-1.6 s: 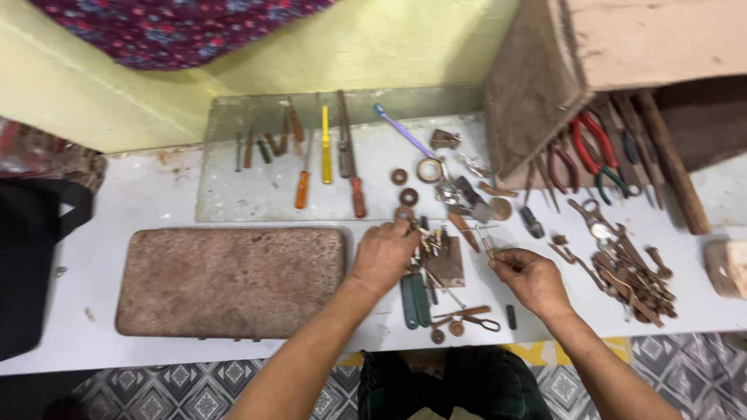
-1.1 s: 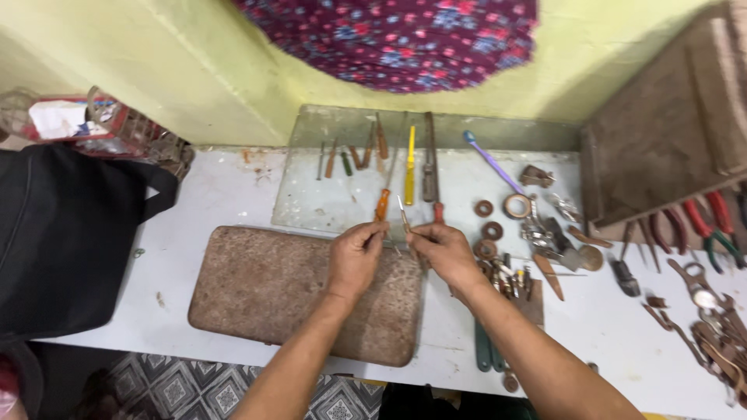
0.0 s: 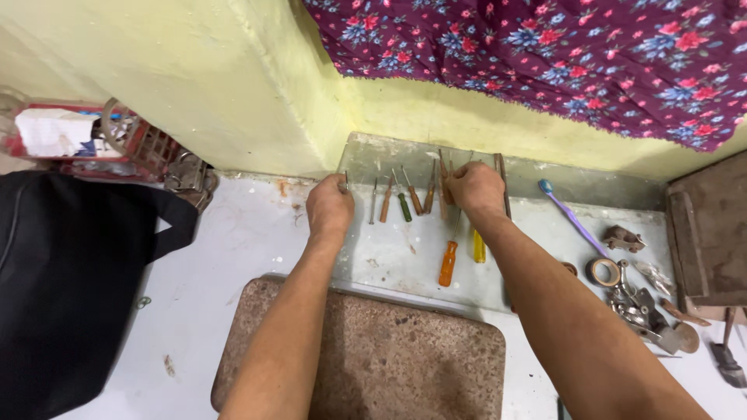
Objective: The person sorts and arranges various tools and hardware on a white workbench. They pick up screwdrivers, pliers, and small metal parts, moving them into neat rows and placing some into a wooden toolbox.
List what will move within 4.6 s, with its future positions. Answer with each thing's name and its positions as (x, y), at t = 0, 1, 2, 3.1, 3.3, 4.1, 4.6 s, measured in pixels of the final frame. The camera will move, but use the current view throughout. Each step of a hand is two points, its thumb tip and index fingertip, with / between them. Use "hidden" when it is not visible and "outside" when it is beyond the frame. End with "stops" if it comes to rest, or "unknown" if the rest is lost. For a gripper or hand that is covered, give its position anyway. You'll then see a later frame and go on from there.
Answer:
small orange-brown handled screwdriver: (452, 175) (463, 194) stops
thin steel nail: (347, 181) (365, 205) stops
slim steel screw: hidden hidden hidden outside (551, 392) (361, 255) (369, 255)
thick steel nail: hidden hidden hidden outside (609, 382) (390, 264) (380, 271)
left hand: (343, 191)/(343, 178) (463, 350)/(456, 336) outside outside (552, 390)/(545, 402) (358, 267)/(350, 266) (371, 264)/(359, 264)
right hand: (450, 185)/(454, 187) (663, 336)/(661, 322) outside outside outside (398, 287)/(403, 286) (399, 278)/(410, 282)

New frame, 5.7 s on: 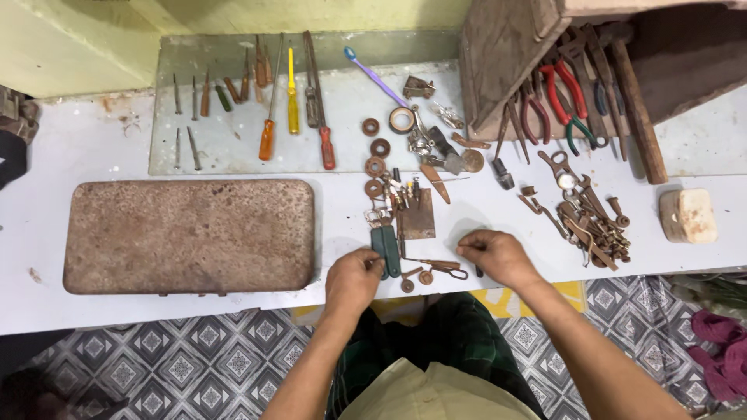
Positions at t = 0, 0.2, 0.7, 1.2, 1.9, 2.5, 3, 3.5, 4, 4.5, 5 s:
tiny black-handled screwdriver: (402, 239) (402, 239) hidden hidden hidden hidden hidden (339, 209) (215, 143) (234, 140) (231, 144)
small brown wooden-handled screwdriver: (439, 264) (429, 263) (440, 262) (448, 260) (491, 235) (466, 205) (466, 209) (401, 191) (240, 139) (247, 129) (247, 141)
left hand: (381, 262)/(377, 258) (398, 259)/(394, 255) (409, 238)/(399, 240) (411, 245)/(401, 240) (416, 246)/(405, 242) (406, 251)/(400, 249) (420, 252)/(404, 233) (341, 215)/(336, 217) (211, 155)/(203, 160) (220, 146)/(210, 148) (325, 169)/(319, 160)
right hand: (461, 251)/(463, 247) (432, 256)/(439, 251) (447, 268)/(449, 259) (458, 271)/(463, 262) (503, 253)/(503, 245) (477, 222)/(480, 216) (473, 229)/(474, 223) (403, 203)/(405, 198) (230, 150)/(235, 141) (235, 143)/(239, 138) (391, 171)/(397, 165)

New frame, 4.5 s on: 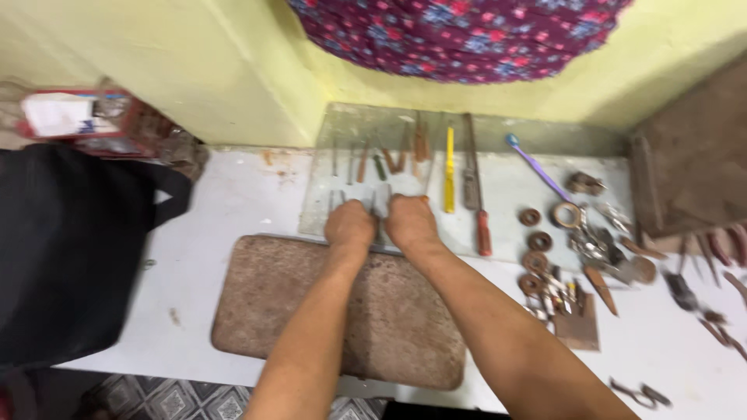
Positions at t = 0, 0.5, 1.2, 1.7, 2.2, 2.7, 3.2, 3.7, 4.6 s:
short silver screw: hidden hidden (536, 307) (509, 254) (362, 232) (362, 221) (362, 212) stops
green-handled bottle opener: (536, 353) (536, 353) (536, 353) (536, 353) (536, 353) (536, 353) (536, 353) (536, 353) (551, 349)
left hand: (372, 216)/(358, 215) (506, 265)/(494, 252) (586, 303)/(578, 294) (540, 274)/(532, 269) (374, 239)/(369, 240) (382, 228)/(362, 216) (570, 389)/(538, 362) (575, 383)/(549, 376) (582, 375)/(549, 369)
right hand: (388, 215)/(391, 210) (573, 276)/(577, 269) (648, 293)/(630, 274) (571, 268)/(554, 252) (494, 292)/(497, 230) (526, 291)/(530, 231) (685, 362)/(711, 308) outside/(732, 375) (676, 415)/(677, 374)

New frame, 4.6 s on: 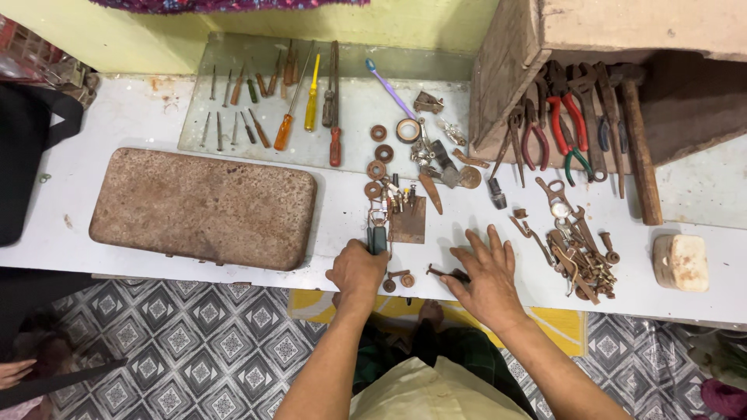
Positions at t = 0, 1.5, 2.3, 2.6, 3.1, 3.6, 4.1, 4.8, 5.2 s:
green-handled bottle opener: (373, 239) (333, 216) (331, 100) (331, 100) (332, 100) (352, 91) (360, 89) stops
green-handled bottle opener: (382, 239) (372, 238) (367, 76) (358, 72) (384, 60) (375, 70) (378, 59) (394, 83) (394, 83)
left hand: (388, 256)/(367, 254) (325, 231)/(322, 231) (323, 111)/(317, 112) (325, 104)/(321, 111) (322, 104)/(317, 107) (332, 90)/(334, 97) (317, 116)/(307, 94) (315, 146)/(296, 109) (342, 245)/(330, 210)
right hand: (445, 280)/(455, 250) (371, 252)/(384, 239) (370, 94)/(377, 77) (366, 83)/(372, 75) (387, 74)/(392, 68) (345, 86)/(346, 90) (355, 69)/(365, 74) (350, 81)/(359, 42) (449, 226)/(462, 184)

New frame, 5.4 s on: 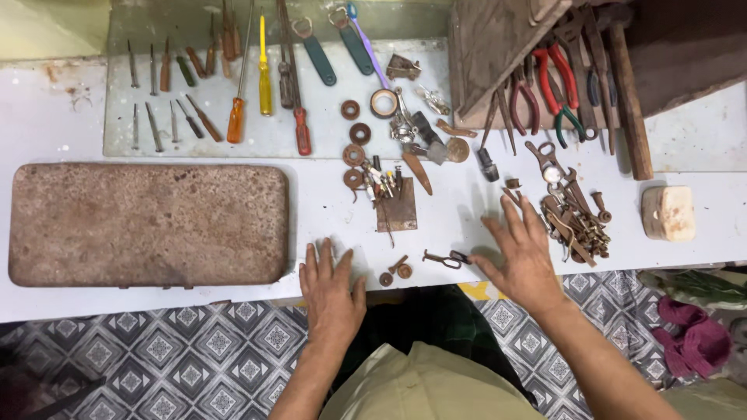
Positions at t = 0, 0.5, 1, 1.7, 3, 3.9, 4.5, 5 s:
white spark plug: hidden hidden hidden (344, 198) (314, 188) stops
white spark plug: hidden hidden hidden (362, 207) (360, 204) (338, 199) (322, 196) (323, 195)
small rusty round disc: (386, 279) (385, 274) (370, 270) (349, 264) stops
left hand: (361, 282)/(348, 253) (389, 286)/(382, 271) (360, 210)/(347, 193) (352, 202)/(345, 194) (336, 217)/(339, 195) (352, 246)/(345, 219) (339, 234)/(332, 213) (354, 175)/(341, 163)
right hand: (472, 260)/(486, 220) (467, 276)/(471, 247) (402, 216)/(404, 198) (379, 190)/(383, 186) (354, 217)/(368, 209) (336, 185)/(343, 175) (399, 170)/(399, 157) (374, 175)/(368, 155)

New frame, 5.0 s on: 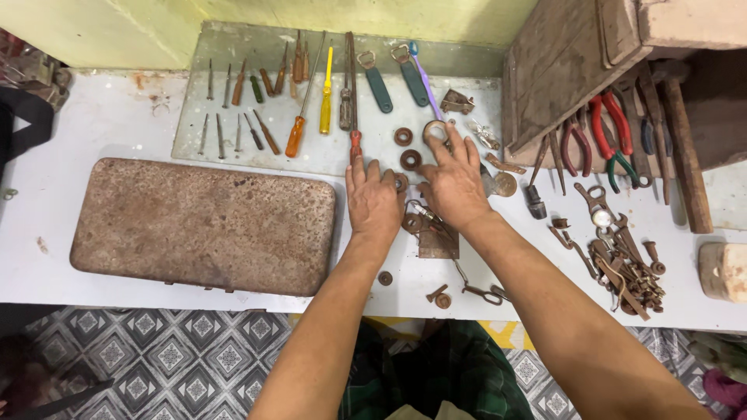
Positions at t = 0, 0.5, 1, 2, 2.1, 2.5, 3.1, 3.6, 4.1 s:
rusty ring bearing: (399, 182) (391, 172) (378, 140) stops
rusty ring bearing: (412, 223) (411, 216) (406, 189) (387, 163) stops
white spark plug: hidden hidden hidden (417, 204) (422, 206) (387, 216) stops
left hand: (401, 190)/(390, 177) (391, 177)/(385, 170) (381, 137)/(369, 118) (415, 218)/(420, 211) (417, 216)/(419, 214) (385, 221)/(376, 221) (389, 247)/(376, 234) (385, 242)/(373, 205) (362, 264)/(336, 226)
right hand: (422, 192)/(419, 172) (411, 233)/(414, 222) (401, 202)/(409, 197) (458, 228)/(456, 211) (459, 229)/(457, 211) (455, 225)/(454, 194) (431, 212)/(438, 207) (401, 229)/(401, 226) (458, 205)/(455, 188)

